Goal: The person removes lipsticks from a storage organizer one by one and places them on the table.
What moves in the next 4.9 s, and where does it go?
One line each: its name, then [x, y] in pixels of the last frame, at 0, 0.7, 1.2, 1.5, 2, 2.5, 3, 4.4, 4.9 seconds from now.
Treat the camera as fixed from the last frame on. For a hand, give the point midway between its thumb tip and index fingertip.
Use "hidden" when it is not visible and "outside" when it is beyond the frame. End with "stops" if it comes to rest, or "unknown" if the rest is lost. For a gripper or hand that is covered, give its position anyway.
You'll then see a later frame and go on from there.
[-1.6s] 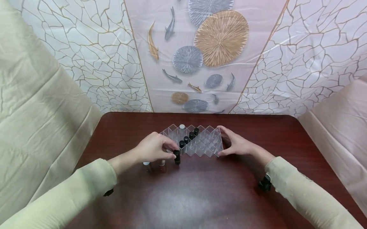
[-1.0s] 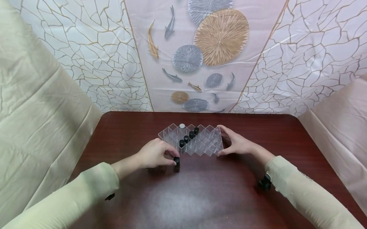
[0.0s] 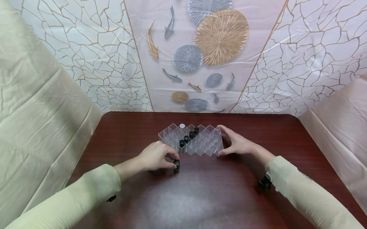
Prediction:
left hand: [181, 163] [182, 160] [182, 147] [181, 141] [183, 131] [187, 125] [188, 122] [186, 127] [187, 128]

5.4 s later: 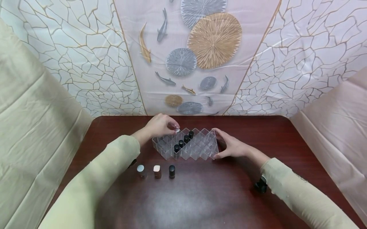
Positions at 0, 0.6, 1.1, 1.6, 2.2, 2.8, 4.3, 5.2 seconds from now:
pink lipstick with silver cap: [177, 134] [177, 130] [178, 126] [180, 127] [184, 140] [185, 155] [187, 173] [186, 172]
left hand: [181, 131] [182, 127] [181, 122] [184, 123] [189, 135] [189, 149] [191, 169] [191, 167]

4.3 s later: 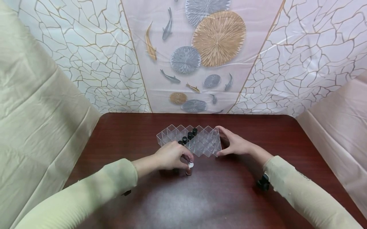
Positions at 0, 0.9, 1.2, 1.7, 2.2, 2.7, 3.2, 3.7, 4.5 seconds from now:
left hand: [194, 165] [194, 163] [193, 154] [187, 144] [184, 143] [185, 143] [186, 143] [185, 142] [186, 135]

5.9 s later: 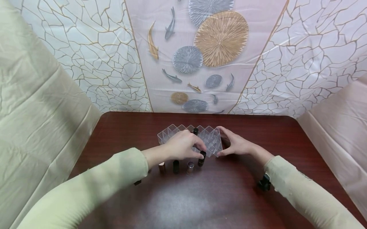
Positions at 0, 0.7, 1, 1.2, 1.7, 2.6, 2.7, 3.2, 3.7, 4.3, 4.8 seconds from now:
black lipstick: [202, 158] [204, 164] [203, 165] [203, 166] [202, 167] [203, 168] stops
left hand: [208, 154] [211, 159] [211, 160] [210, 161] [209, 162] [210, 164] [210, 164] [209, 164] [199, 148] [186, 138] [173, 133]

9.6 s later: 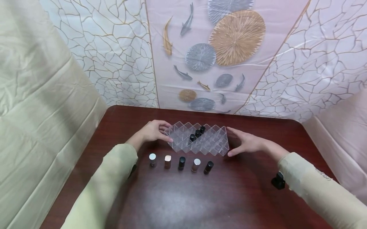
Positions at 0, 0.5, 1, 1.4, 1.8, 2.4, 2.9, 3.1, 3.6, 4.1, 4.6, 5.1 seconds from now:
black lipstick with metallic band: [193, 137] [193, 137] [193, 137] [193, 137] [193, 137] [192, 137] [193, 136] [193, 135] [201, 133] [214, 141] [221, 155] [221, 165]
right hand: [231, 139] [231, 132] [213, 125] [198, 128] [194, 132] [193, 136] [194, 132] [195, 130] [204, 127] [219, 135] [226, 149] [226, 160]

